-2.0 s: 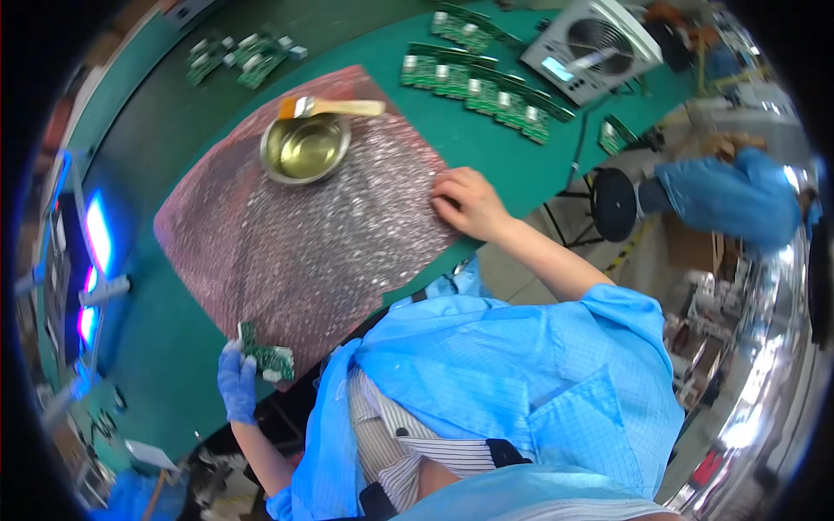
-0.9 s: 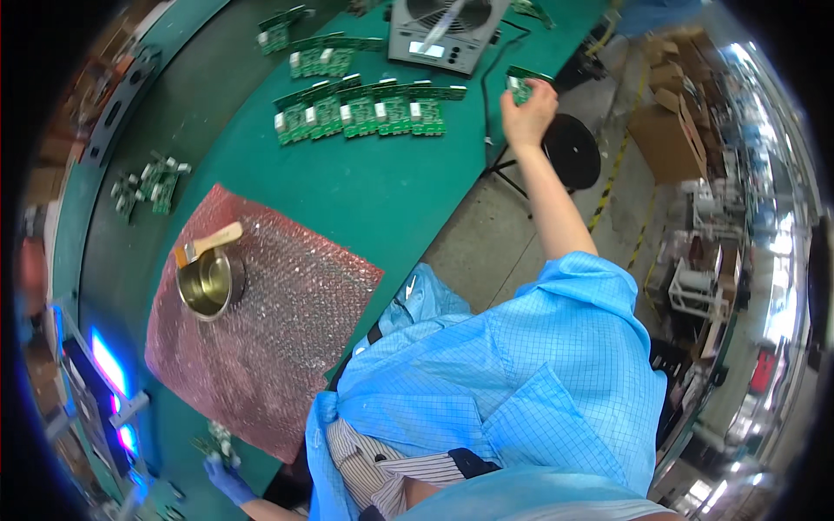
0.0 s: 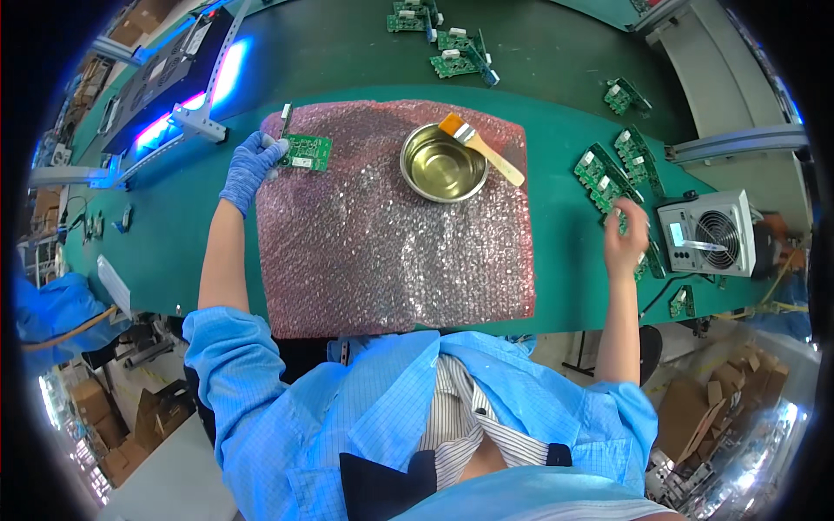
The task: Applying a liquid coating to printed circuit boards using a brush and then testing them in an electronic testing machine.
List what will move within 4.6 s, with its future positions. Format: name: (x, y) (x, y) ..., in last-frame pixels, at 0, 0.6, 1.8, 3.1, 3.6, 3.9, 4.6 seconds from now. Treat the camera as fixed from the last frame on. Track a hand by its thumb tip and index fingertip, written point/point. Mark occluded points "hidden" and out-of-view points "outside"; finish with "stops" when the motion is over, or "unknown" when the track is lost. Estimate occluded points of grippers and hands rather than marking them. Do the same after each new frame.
bunch of three green circuit boards: (414, 21) (414, 21) (410, 26) (403, 17) (389, 15) (472, 21) (493, 27)
left hand: (286, 142)/(276, 150) (249, 161)/(251, 155) (250, 173)/(253, 168) unknown
right hand: (619, 212)/(622, 204) (475, 66)/(490, 51) (423, 23)/(449, 10) (413, 9)/outside (417, 11)/(428, 6) (453, 24)/(457, 24) (515, 30)/(529, 37)

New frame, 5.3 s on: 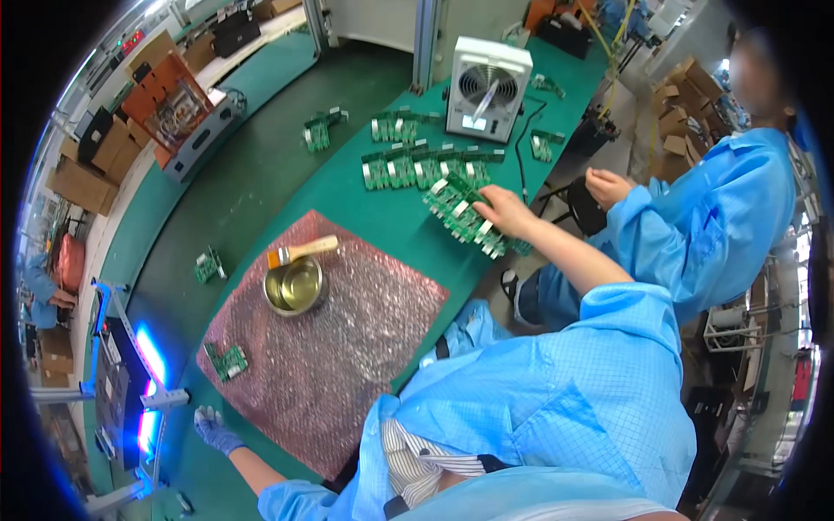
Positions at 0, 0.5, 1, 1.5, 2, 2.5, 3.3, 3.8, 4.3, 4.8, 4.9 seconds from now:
bunch of three green circuit boards: (469, 215) (460, 229) (451, 224) stops
pair of green circuit boards: (321, 129) (321, 129) (321, 129) (318, 142) (327, 139) (328, 135) (431, 200) (454, 234) (500, 217) (476, 274) (474, 284)
green circuit board: (208, 266) (208, 266) (208, 266) (208, 266) (208, 266) (208, 266) (228, 264) (247, 263) (397, 297) (393, 216) (408, 216)
left hand: (199, 414)/(199, 408) (226, 433)/(225, 429) (239, 431)/(237, 430) (250, 439)/(248, 438) (248, 437)/(247, 436) (190, 399)/(186, 395) (165, 278)/(158, 276) (222, 235)/(216, 224) (391, 268)/(385, 258) (389, 194)/(394, 183) (404, 193)/(410, 183)
right hand: (478, 207)/(482, 196) (462, 214)/(461, 202) (403, 167)/(406, 162) (326, 127)/(322, 123) (342, 127)/(345, 122) (335, 130)/(340, 120) (445, 200)/(444, 184) (471, 231)/(469, 216) (518, 213)/(516, 203) (494, 263)/(489, 250) (489, 271)/(482, 257)

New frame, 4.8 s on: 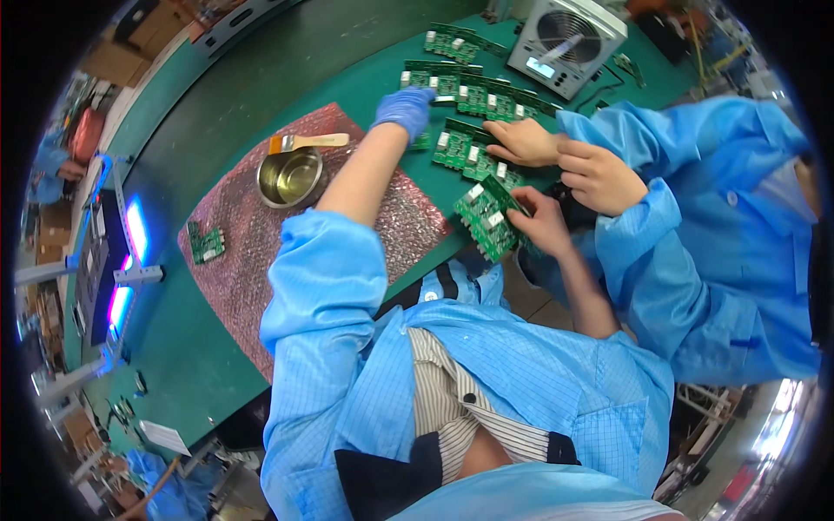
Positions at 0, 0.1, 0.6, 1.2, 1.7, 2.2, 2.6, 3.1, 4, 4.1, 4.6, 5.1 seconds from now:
green circuit board: (206, 244) (206, 244) (206, 244) (206, 244) (206, 244) (206, 244) (206, 244) (206, 244) (206, 244) (206, 244) (206, 244) (191, 255)
pair of green circuit boards: (490, 218) (485, 226) (467, 203) (446, 140) (430, 167) (468, 173) (483, 136) (478, 144) stops
left hand: (425, 106)/(435, 97) (442, 110)/(451, 102) (351, 213)/(352, 201) (283, 304)/(272, 295) (258, 348)/(248, 344) (228, 386)/(221, 383) (232, 384)/(226, 383) (233, 366)/(226, 368) (218, 358)/(217, 359) (219, 359)/(219, 360) (196, 310)/(194, 314) (180, 262)/(181, 267)
right hand: (513, 213)/(513, 197) (505, 219)/(503, 202) (489, 190)/(482, 170) (452, 135)/(448, 123) (451, 162)/(444, 148) (488, 165)/(482, 150) (492, 113)/(490, 98) (391, 200)/(385, 197) (456, 194)/(455, 189) (458, 196)/(457, 191) (457, 205)/(453, 199) (452, 210)/(447, 204)

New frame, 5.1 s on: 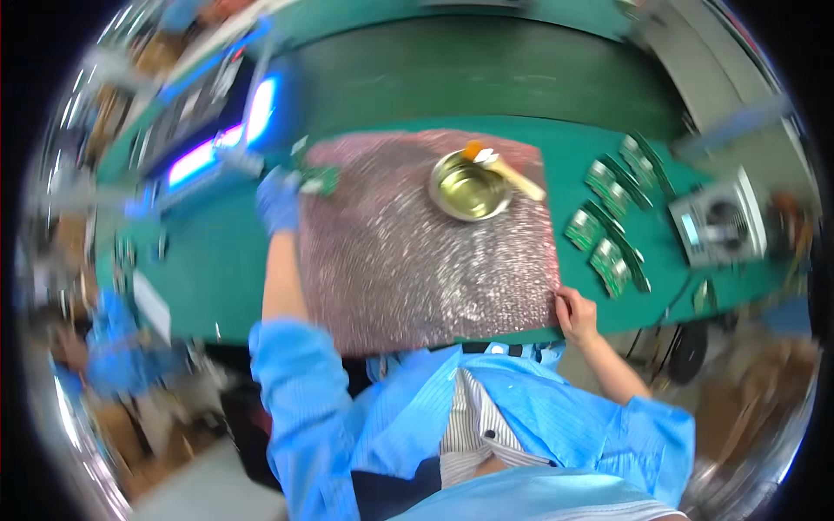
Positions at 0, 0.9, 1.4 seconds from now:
green circuit board: (315, 177) (620, 318) (621, 299)
left hand: (294, 173)/(289, 176) (535, 297)/(547, 275) (432, 294)/(436, 276)
right hand: (562, 301)/(561, 294) (642, 325)/(645, 315) (643, 294)/(652, 280)

